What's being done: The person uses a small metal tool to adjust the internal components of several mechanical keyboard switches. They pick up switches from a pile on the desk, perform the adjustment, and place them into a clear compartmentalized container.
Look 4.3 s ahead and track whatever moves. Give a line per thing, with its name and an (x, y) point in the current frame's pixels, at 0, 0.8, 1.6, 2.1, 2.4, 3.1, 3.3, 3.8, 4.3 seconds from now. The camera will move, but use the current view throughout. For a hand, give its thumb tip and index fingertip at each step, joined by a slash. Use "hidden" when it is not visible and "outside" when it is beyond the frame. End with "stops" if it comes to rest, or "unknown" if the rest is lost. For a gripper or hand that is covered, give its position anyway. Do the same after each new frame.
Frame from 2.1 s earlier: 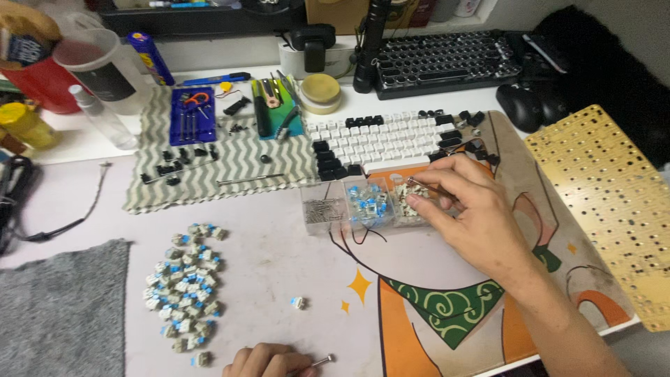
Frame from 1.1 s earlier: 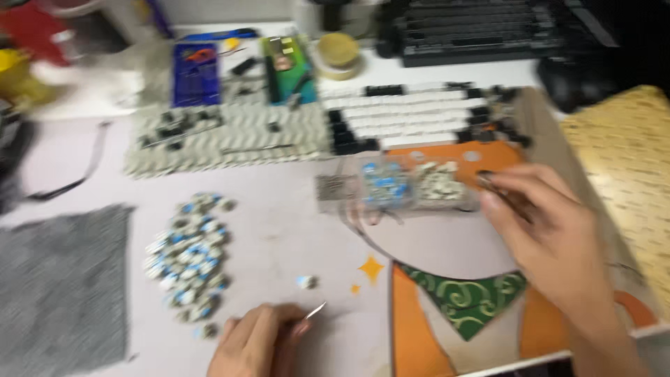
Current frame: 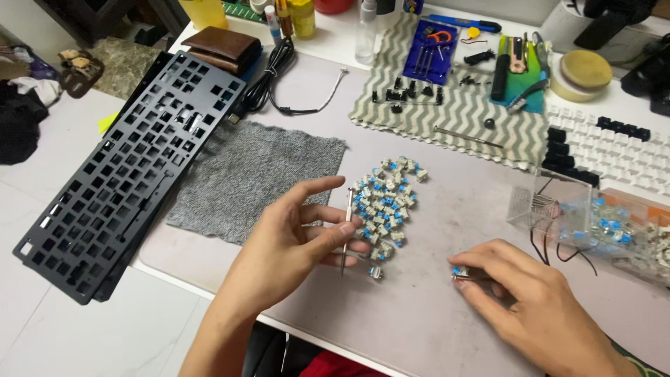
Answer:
small silver screwdriver: (347, 230) (391, 123) (426, 105) (435, 105) (448, 125) (453, 128) stops
small silver screwdriver: (479, 279) (473, 278) hidden hidden hidden (515, 297) (543, 303) (591, 320) (603, 327)
blue and white keyboard switch: (460, 273) (456, 277) (456, 278) (455, 278) (455, 278) (478, 292) (461, 276) (480, 298) (508, 307)
left hand: (354, 225)/(348, 183) (399, 129)/(409, 123) (421, 100)/(416, 94) (442, 108)/(440, 100) (442, 117)/(452, 113) (472, 279)/(481, 261) (458, 286)/(463, 270) (487, 315)/(484, 293) (513, 341)/(515, 296)
right hand: (462, 284)/(449, 270) (450, 287)/(446, 273) (449, 287)/(444, 273) (450, 286)/(443, 274) (450, 286)/(445, 270) (488, 298)/(493, 270) (527, 304)/(518, 295) (615, 316)/(589, 317) (651, 332)/(602, 320)

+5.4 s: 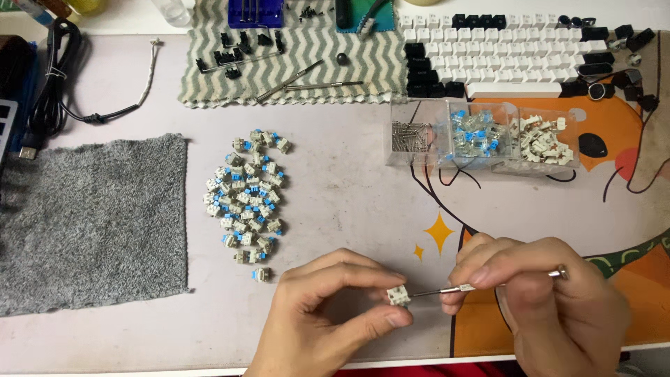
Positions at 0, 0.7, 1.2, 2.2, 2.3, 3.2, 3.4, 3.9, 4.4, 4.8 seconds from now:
small silver screwdriver: (484, 285) (483, 291) (475, 283) (458, 272) (459, 276) (448, 272) (453, 276) (448, 282) (447, 264) (457, 262)
blue and white keyboard switch: (398, 296) (400, 304) (397, 303) (393, 303) (392, 305) (398, 315) (394, 313) (392, 310) (384, 291) (387, 292)
left hand: (407, 319)/(403, 283) (409, 318)/(418, 272) (409, 319)/(409, 270) (402, 316)/(409, 275) (400, 315)/(408, 278) (401, 323)/(414, 294) (396, 323)/(413, 292) (398, 317)/(411, 296) (390, 303)/(401, 264) (404, 307)/(410, 263)
right hand: (524, 279)/(476, 279) (526, 280)/(481, 287) (505, 274)/(468, 280) (481, 255)/(453, 271) (479, 262)/(451, 274) (470, 244)/(445, 267) (471, 256)/(445, 275) (455, 265)/(436, 283) (458, 245)/(438, 265) (470, 243)/(447, 261)

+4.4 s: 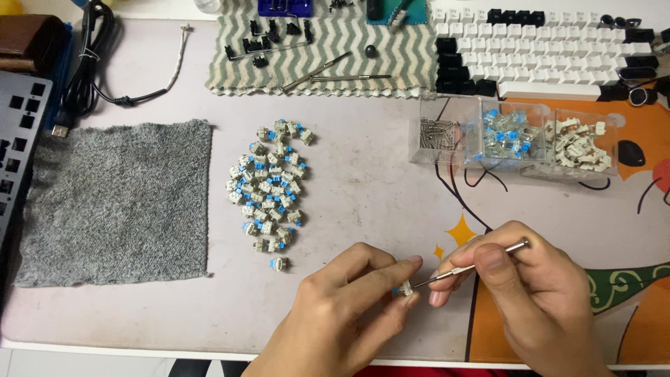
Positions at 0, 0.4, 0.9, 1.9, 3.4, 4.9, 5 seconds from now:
small silver screwdriver: (469, 266) (481, 266) (491, 265) (501, 284) (491, 298) (465, 272) (462, 259)
blue and white keyboard switch: (403, 289) (407, 290) (408, 291) (411, 293) (405, 285) (397, 270) (400, 269)
left hand: (409, 301)/(422, 263) (424, 307)/(432, 263) (403, 282)/(420, 254) (431, 317)/(421, 280) (426, 291)/(412, 265) (414, 281)/(413, 266) (419, 280)/(417, 261)
right hand: (483, 248)/(459, 267) (496, 246)/(469, 263) (510, 249)/(479, 264) (525, 280)/(487, 276) (510, 300)/(476, 287) (462, 277)/(443, 267) (464, 250)/(437, 258)

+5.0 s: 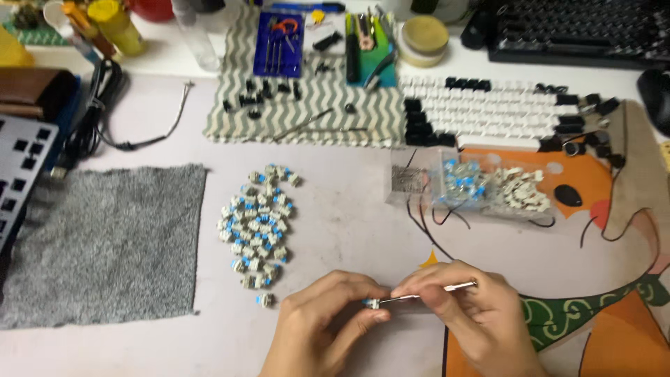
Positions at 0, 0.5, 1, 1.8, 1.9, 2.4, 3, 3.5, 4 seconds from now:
small silver screwdriver: (427, 293) (429, 279) (452, 265) (433, 274) (441, 273) (454, 271) (462, 272) (439, 278) (514, 179)
blue and white keyboard switch: (373, 304) (390, 287) (409, 267) (404, 270) (404, 268) (401, 264) (394, 262) (393, 260) (384, 251)
left hand: (389, 314)/(388, 296) (396, 301)/(393, 282) (409, 286)/(409, 273) (399, 280)/(400, 280) (401, 281)/(401, 275) (394, 277)/(393, 266) (387, 274)/(387, 266) (387, 271)/(392, 264) (375, 258)/(382, 254)
right hand: (428, 285)/(406, 293) (400, 284)/(392, 273) (419, 269)/(408, 258) (412, 280)/(406, 267) (413, 278)/(407, 264) (416, 279)/(411, 257) (431, 275)/(419, 254) (413, 270)/(409, 262) (456, 181)/(445, 162)

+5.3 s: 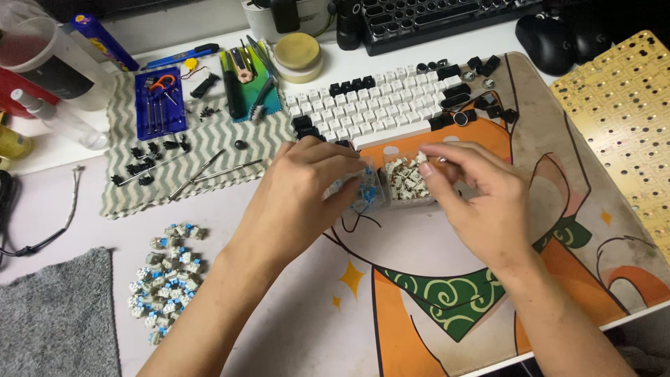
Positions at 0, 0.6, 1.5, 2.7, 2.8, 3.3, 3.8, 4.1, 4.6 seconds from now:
small silver screwdriver: (448, 162) (449, 159) (440, 148) hidden hidden hidden hidden hidden (374, 291)
blue and white keyboard switch: (187, 364) (187, 364) (187, 364) (187, 364) (187, 364) (187, 364) (187, 364) (187, 364) (224, 352)
clear container of white switch housings: (409, 178) (409, 178) (411, 175) hidden hidden hidden hidden (392, 182) (392, 182)
left hand: (355, 181)/(364, 167) (337, 217)/(341, 181) (140, 342)/(144, 325) (158, 362)/(159, 343) (160, 363)/(160, 343) (170, 366)/(167, 346) (183, 364)/(178, 338) (198, 376)/(174, 343) outside
right hand: (427, 168)/(424, 149) (408, 201)/(415, 136) (413, 212)/(406, 136) (358, 227)/(313, 150) (358, 223)/(313, 150) (363, 211)/(315, 142) (363, 216)/(310, 146) (372, 200)/(345, 121) (363, 280)/(347, 293)

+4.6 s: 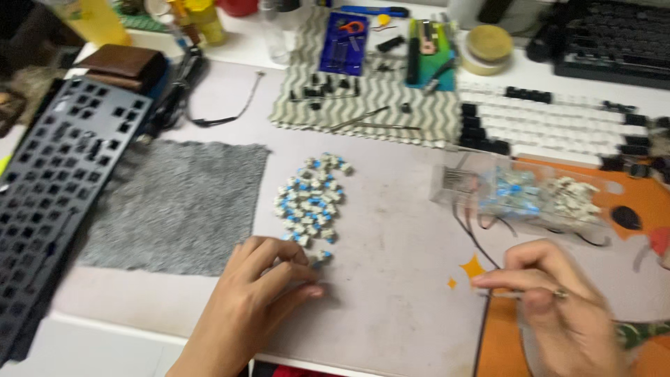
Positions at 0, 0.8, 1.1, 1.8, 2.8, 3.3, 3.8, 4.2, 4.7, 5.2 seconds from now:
small silver screwdriver: (523, 291) (483, 311) (477, 313) (475, 328) (505, 311) (500, 315) (479, 315) (477, 316) (471, 315) (476, 313)
blue and white keyboard switch: (350, 280) (414, 288) (413, 292) hidden (430, 294) (428, 300) (422, 293) (417, 295) stops
left hand: (320, 292)/(310, 280) (412, 307)/(416, 282) (415, 312)/(416, 287) (416, 329)/(419, 322) (434, 312)/(435, 275) (435, 318)/(434, 293) (432, 307)/(426, 290) (425, 305)/(422, 290) stops
right hand: (528, 276)/(476, 283) (487, 317)/(462, 305) (480, 318)/(456, 307) (459, 327)/(438, 320) (508, 311)/(483, 304) (503, 317)/(472, 311) (477, 317)/(450, 307) (475, 314)/(451, 313) (468, 313)/(446, 305) (475, 317)/(454, 307)

